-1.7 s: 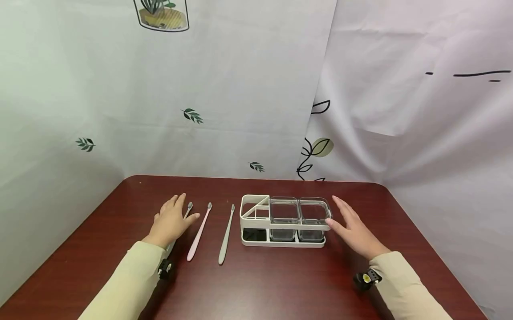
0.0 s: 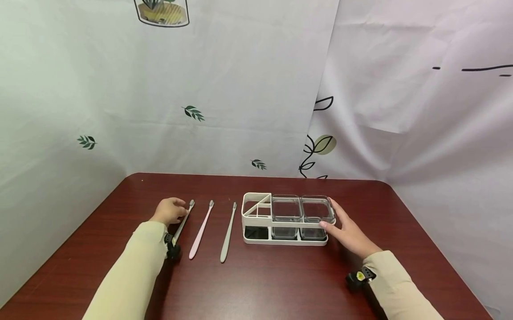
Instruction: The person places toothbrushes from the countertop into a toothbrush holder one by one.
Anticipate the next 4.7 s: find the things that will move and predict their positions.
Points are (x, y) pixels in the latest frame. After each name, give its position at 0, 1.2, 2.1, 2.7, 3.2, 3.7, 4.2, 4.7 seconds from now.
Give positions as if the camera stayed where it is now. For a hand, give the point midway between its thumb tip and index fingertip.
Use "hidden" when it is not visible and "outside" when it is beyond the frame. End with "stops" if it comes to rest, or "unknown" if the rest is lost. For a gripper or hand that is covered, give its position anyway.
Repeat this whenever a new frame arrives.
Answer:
gray toothbrush: (180, 228) (181, 227) (186, 220) (202, 209) (216, 206) (225, 201) (235, 190) (242, 181)
left hand: (179, 210) (182, 213) (184, 203) (198, 186) (209, 182) (214, 175) (218, 167) (226, 162)

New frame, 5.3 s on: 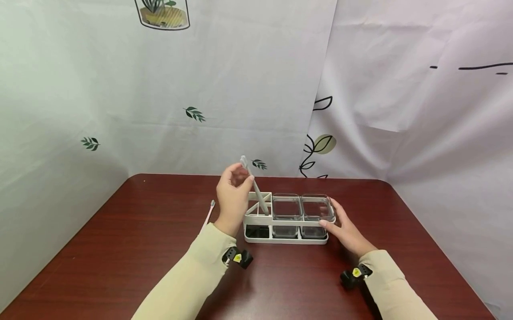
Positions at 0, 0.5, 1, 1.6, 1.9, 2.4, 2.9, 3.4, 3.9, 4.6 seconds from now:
gray toothbrush: (255, 185) (262, 194) (265, 200) (268, 202) stops
left hand: (244, 171) (256, 180) (260, 186) (266, 190) (268, 192) (269, 191) (263, 189) (244, 183) (220, 181) (207, 189)

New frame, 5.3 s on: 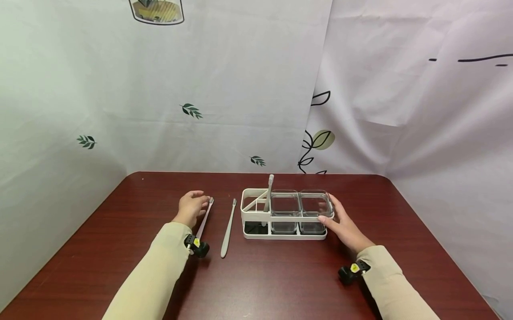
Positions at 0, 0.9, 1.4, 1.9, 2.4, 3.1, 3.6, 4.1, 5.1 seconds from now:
pink toothbrush: (202, 225) (202, 225) (200, 224) (202, 225) (202, 223) (207, 218) (208, 216) (215, 210) (224, 200)
left hand: (200, 196) (202, 207) (202, 211) (203, 212) (203, 209) (204, 201) (207, 196) (212, 186) (218, 174)

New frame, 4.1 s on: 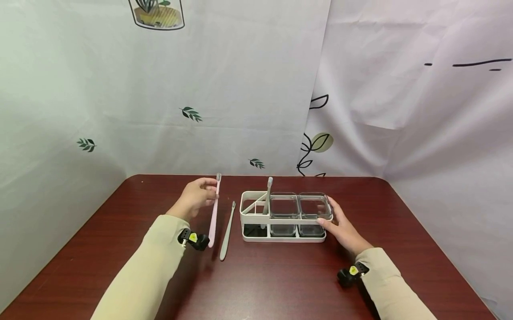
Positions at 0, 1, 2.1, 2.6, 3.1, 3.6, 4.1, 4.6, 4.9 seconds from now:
pink toothbrush: (215, 211) (228, 198) (232, 183) (238, 180) (242, 180) (252, 185) (258, 190) (259, 195) (258, 197)
left hand: (212, 188) (218, 176) (214, 164) (221, 163) (228, 166) (240, 171) (251, 177) (254, 183) (253, 185)

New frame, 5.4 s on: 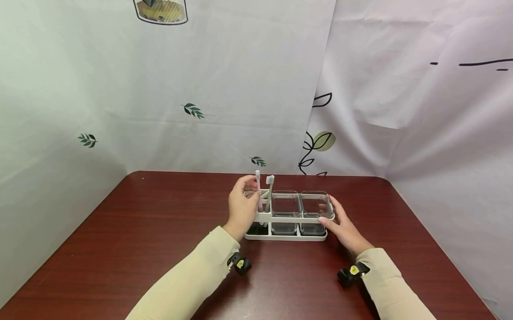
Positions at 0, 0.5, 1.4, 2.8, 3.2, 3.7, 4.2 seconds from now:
left hand: (255, 185) (255, 189) (254, 190) (222, 192) (220, 196) (222, 198) (226, 203)

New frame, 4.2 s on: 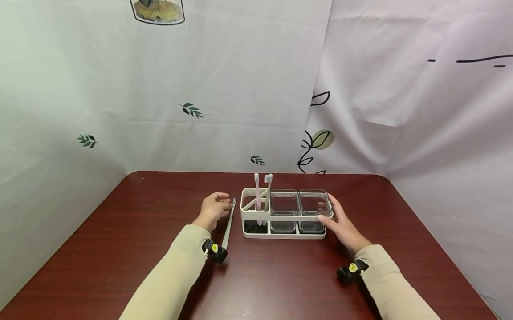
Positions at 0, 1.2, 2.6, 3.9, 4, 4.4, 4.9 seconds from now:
pale green toothbrush: (228, 227) (229, 226) (230, 225) (226, 211) (226, 210) (227, 206) (227, 201)
left hand: (225, 202) (227, 211) (227, 210) (220, 190) (221, 189) (220, 185) (220, 180)

